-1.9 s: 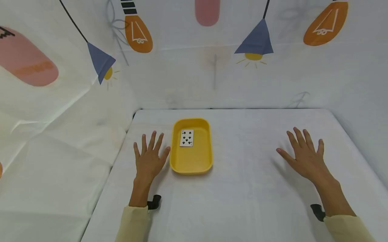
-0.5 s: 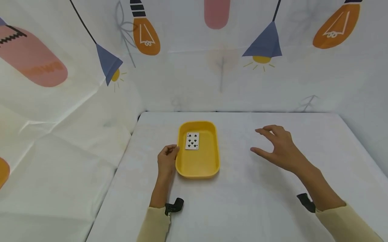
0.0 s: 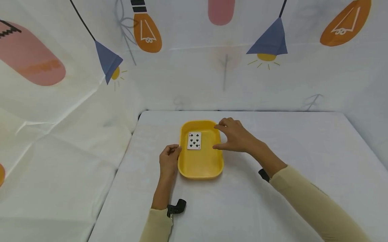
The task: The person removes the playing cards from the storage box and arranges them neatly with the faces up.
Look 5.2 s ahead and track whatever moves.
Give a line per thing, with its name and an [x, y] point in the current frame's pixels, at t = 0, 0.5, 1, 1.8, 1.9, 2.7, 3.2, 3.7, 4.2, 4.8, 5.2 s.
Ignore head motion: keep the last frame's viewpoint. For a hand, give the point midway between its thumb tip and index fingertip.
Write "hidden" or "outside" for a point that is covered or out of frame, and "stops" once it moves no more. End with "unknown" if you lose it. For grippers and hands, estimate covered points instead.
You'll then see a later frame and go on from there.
seven of spades card: [194, 141] [194, 141] [194, 140] [202, 133] [205, 132] [228, 128] [231, 133] [230, 136] stops
right hand: [216, 139] [201, 140] [200, 144] [208, 135] [211, 134] [236, 131] [239, 135] [237, 139] [236, 139] [222, 132] [204, 138]

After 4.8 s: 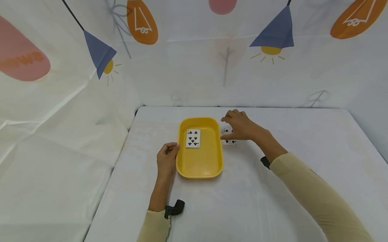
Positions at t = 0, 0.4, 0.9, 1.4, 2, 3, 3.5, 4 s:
seven of clubs card: [193, 138] [193, 138] [193, 138] [193, 139] [196, 135] [216, 130] [231, 130] [243, 132]
right hand: [223, 131] [204, 136] [198, 144] [198, 142] [200, 138] [222, 131] [237, 133] [249, 134]

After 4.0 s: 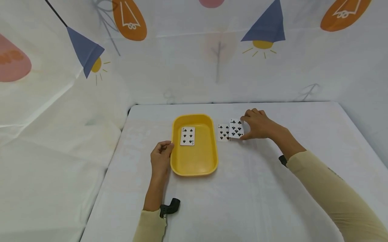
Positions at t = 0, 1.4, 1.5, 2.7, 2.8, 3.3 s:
right hand: [243, 130] [244, 133] [244, 133] [201, 134] [198, 135] [192, 139]

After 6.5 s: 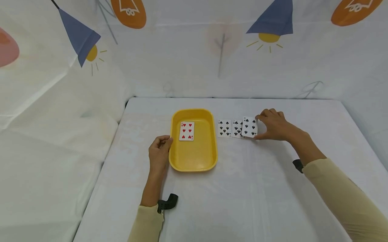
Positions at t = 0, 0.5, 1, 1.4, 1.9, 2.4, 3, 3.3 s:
right hand: [258, 129] [263, 131] [262, 132] [256, 129] [224, 125] [197, 132] [191, 134] [191, 134]

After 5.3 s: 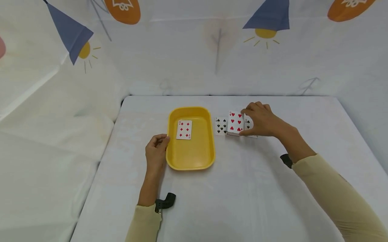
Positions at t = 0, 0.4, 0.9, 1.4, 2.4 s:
six of hearts card: [236, 122] [252, 124] [268, 128] [267, 130] hidden
right hand: [243, 125] [260, 127] [275, 130] [275, 132] [233, 122]

